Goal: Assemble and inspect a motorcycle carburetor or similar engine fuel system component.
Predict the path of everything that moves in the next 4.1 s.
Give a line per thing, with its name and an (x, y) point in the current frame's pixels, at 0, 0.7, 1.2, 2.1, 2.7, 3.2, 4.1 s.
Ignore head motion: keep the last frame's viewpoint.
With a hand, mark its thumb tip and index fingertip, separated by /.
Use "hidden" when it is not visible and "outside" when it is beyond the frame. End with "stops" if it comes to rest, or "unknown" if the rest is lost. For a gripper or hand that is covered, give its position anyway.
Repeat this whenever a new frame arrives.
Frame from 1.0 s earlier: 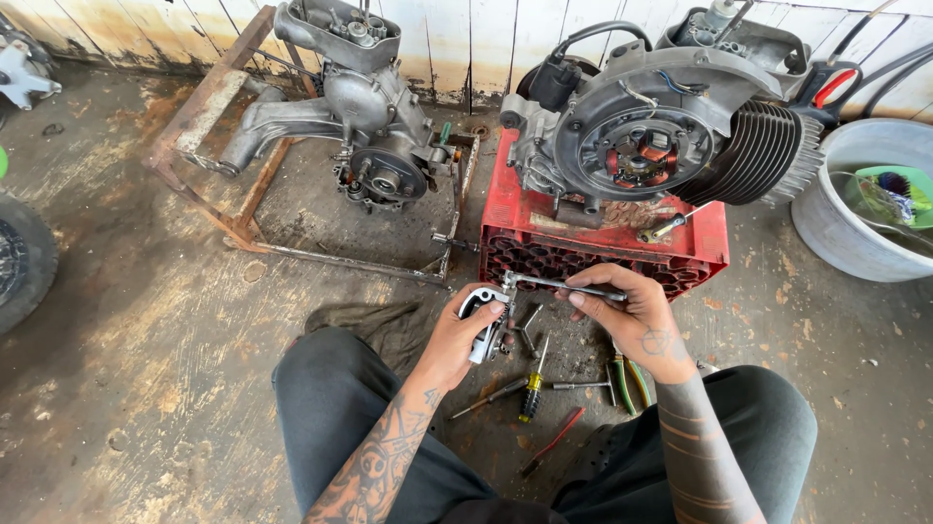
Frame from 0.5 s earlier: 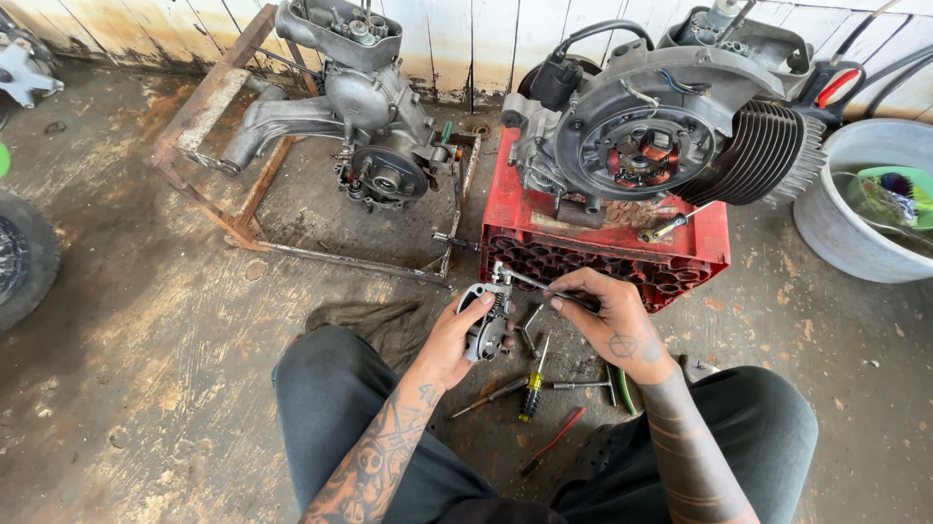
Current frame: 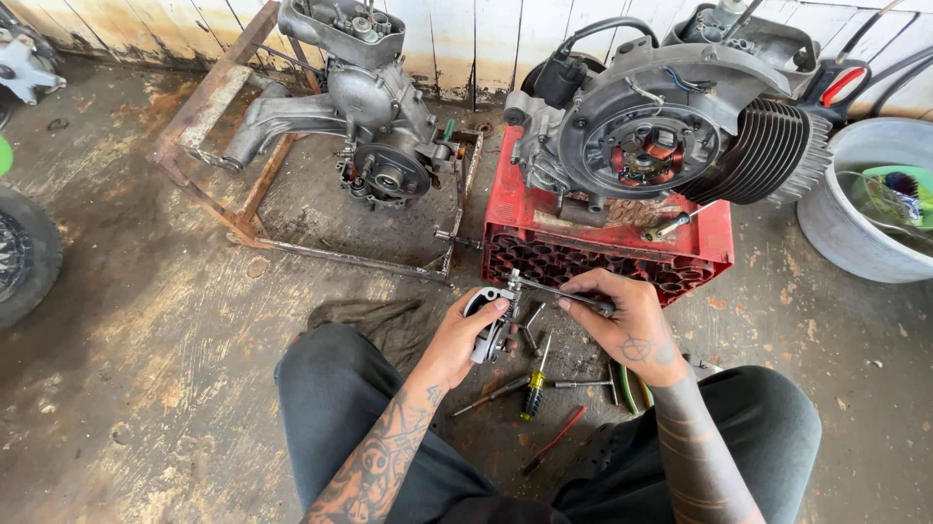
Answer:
silver metal engine component: (490, 320) (516, 349) (503, 326) (484, 328) (487, 334) (493, 325) (473, 318)
metal wrench: (566, 295) (573, 306) (575, 298) (555, 286) (550, 289) (563, 300) (552, 323)
left hand: (505, 302)/(505, 299) (545, 365)/(531, 327) (528, 340)/(518, 301) (474, 292)/(502, 297) (478, 293)/(508, 302) (504, 305)/(510, 307) (488, 323)/(486, 290)
right hand: (566, 304)/(565, 292) (564, 306)/(573, 304) (582, 273)/(582, 283) (562, 299)/(554, 281) (555, 299)/(548, 284) (555, 307)/(551, 294) (547, 290)/(550, 305)

